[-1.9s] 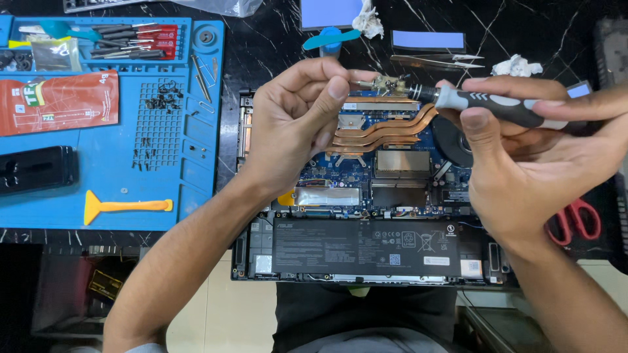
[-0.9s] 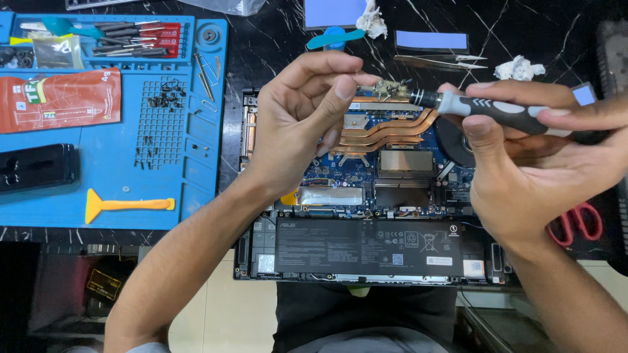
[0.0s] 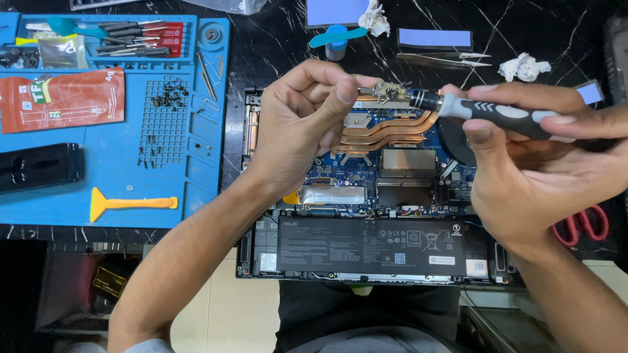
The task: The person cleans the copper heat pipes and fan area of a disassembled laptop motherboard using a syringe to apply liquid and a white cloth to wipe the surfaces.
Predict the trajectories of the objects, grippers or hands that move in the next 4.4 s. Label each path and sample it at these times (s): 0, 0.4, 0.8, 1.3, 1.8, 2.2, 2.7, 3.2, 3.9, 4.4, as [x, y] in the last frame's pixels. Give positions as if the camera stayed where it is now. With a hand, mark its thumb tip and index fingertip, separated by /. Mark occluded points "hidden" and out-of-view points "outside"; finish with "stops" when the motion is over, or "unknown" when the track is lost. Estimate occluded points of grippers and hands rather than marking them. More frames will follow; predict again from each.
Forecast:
grey and black precision screwdriver: [477, 108] [477, 109] [484, 106] [473, 127] [448, 128] [429, 132] [385, 133] [390, 139] [394, 135] [405, 127]
left hand: [346, 86]/[351, 93] [349, 87]/[348, 97] [364, 98]/[363, 92] [351, 132]/[362, 83] [363, 153]/[372, 84] [364, 153]/[372, 86] [367, 152]/[367, 88] [366, 146]/[370, 89] [363, 148]/[370, 89] [369, 153]/[369, 90]
right hand: [466, 101]/[539, 100] [464, 99]/[519, 96] [475, 99]/[523, 112] [446, 147]/[502, 70] [417, 151]/[450, 79] [409, 153]/[423, 105] [359, 159]/[377, 120] [350, 155]/[395, 128] [354, 152]/[398, 124] [366, 153]/[404, 118]

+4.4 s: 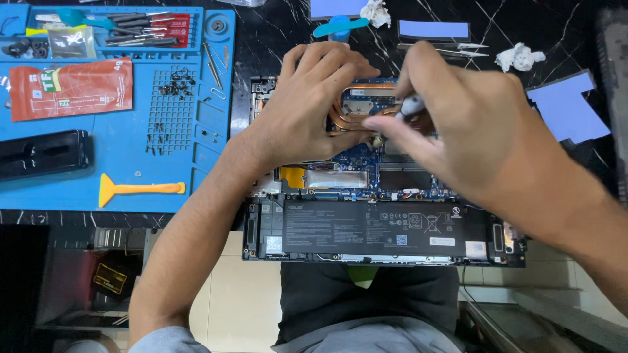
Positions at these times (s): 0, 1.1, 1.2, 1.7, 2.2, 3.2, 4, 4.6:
grey and black precision screwdriver: [410, 107] [397, 117] [402, 115] [398, 117] [395, 123] [450, 79] [417, 81] [359, 49]
left hand: [374, 137]/[375, 75] [374, 135]/[372, 74] [372, 137]/[376, 78] [378, 136]/[373, 71] [377, 139]/[377, 78] [357, 124]/[371, 71] [362, 124]/[368, 75] [362, 123]/[354, 57]
right hand: [373, 133]/[409, 97] [381, 142]/[377, 112] [367, 146]/[408, 102] [380, 141]/[383, 117] [380, 139]/[397, 110] [429, 82]/[470, 56] [390, 88]/[426, 61] [365, 62]/[348, 58]

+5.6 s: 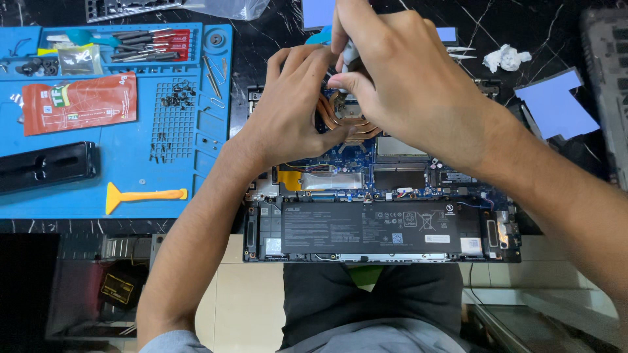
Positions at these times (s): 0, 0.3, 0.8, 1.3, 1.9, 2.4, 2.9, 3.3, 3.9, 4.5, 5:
grey and black precision screwdriver: [349, 59] [398, 65] [451, 89] [458, 102] [432, 114] [415, 120] [415, 123] [450, 102] [462, 95] [453, 98] [461, 96]
left hand: [351, 127]/[342, 56] [367, 108]/[364, 64] [377, 106]/[375, 84] [383, 117]/[382, 102] [382, 112]/[380, 102] [373, 102]/[372, 99] [373, 97]/[372, 93] [352, 74]/[358, 64] [350, 74]/[359, 65] [351, 77]/[359, 67] [356, 81]/[362, 71]
right hand: [335, 81]/[339, 47] [369, 77]/[410, 45] [464, 97]/[502, 72] [469, 114]/[516, 96] [445, 122]/[480, 133] [453, 132]/[442, 150] [438, 136]/[435, 156] [461, 114]/[508, 128] [476, 103]/[521, 102] [467, 111]/[531, 121] [470, 103]/[542, 100]

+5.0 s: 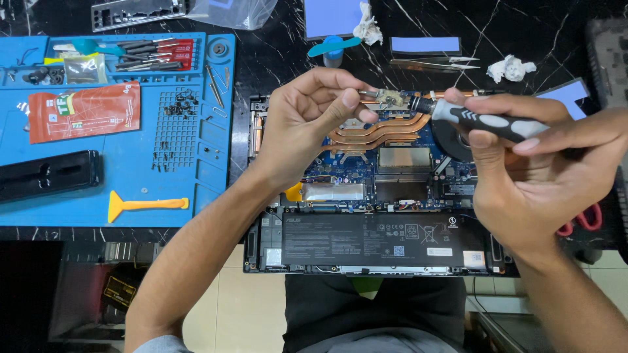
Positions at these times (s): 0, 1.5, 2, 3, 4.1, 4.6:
grey and black precision screwdriver: [461, 116] [423, 63] [408, 69] [389, 65] [394, 61] [388, 65]
left hand: [355, 98]/[362, 87] [342, 129]/[356, 134] stops
right hand: [470, 122]/[544, 123] [421, 70]/outside [406, 75]/[423, 7] [351, 77]/[395, 47] [361, 74]/[397, 42] [372, 89]/[365, 76]

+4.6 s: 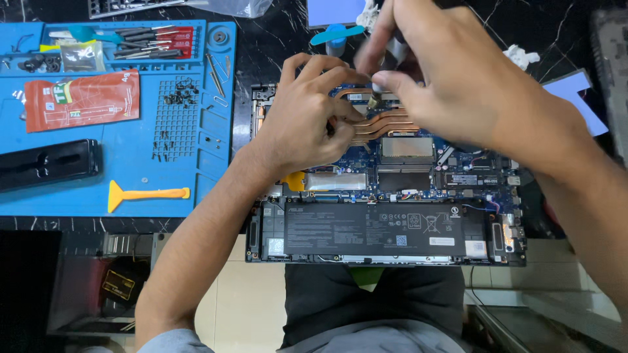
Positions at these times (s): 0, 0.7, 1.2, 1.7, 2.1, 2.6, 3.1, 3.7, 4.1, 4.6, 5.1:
grey and black precision screwdriver: [396, 51] [393, 55] [394, 54] [394, 58] [399, 54] [394, 58] [499, 78] [488, 109] [484, 118] [488, 128] [479, 134]
left hand: [347, 120]/[363, 122] [344, 119]/[362, 121] [347, 121]/[363, 124] [344, 121]/[361, 123] [344, 120]/[363, 124] [348, 120]/[361, 124] [351, 114]/[361, 116] [352, 111]/[358, 110] [351, 108]/[351, 112] [376, 103]/[383, 78] [391, 118]/[396, 104]
right hand: [379, 75]/[372, 62] [352, 76]/[393, 34] [377, 77]/[377, 50] [359, 86]/[391, 44] [366, 85]/[400, 41] [379, 77]/[389, 52] [508, 73]/[504, 58] [498, 105]/[497, 93] [498, 110]/[493, 104] [516, 125]/[507, 111] [487, 152]/[471, 149]

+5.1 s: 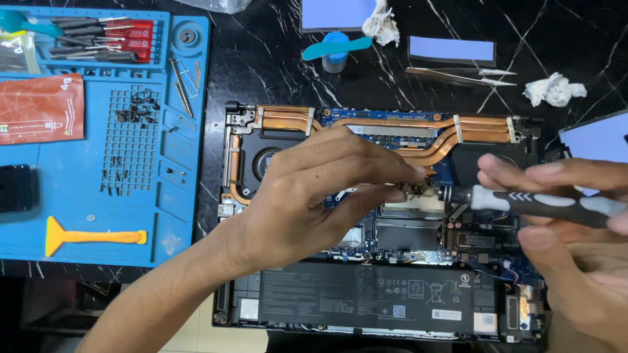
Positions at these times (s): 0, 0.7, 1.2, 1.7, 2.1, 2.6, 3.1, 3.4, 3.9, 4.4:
grey and black precision screwdriver: [510, 201] [515, 212] [513, 219] [501, 223] [508, 221] [495, 221] [493, 217] [539, 214] [537, 222] [541, 220]
left hand: [403, 194]/[412, 180] [407, 210]/[424, 195] [409, 214]/[428, 199] [406, 226]/[424, 217] [406, 244]/[418, 235] [410, 199]/[413, 186] [400, 178]/[402, 178] [378, 174]/[385, 162] [381, 184]/[388, 182] [387, 197]/[391, 188]
right hand: [520, 230]/[495, 214] [536, 213]/[584, 188] [547, 221]/[617, 225] [524, 223]/[509, 212] [530, 220]/[577, 194] [493, 231]/[522, 249] [493, 220]/[520, 233] [559, 226]/[592, 226] [569, 236]/[573, 215] [564, 227]/[561, 223]

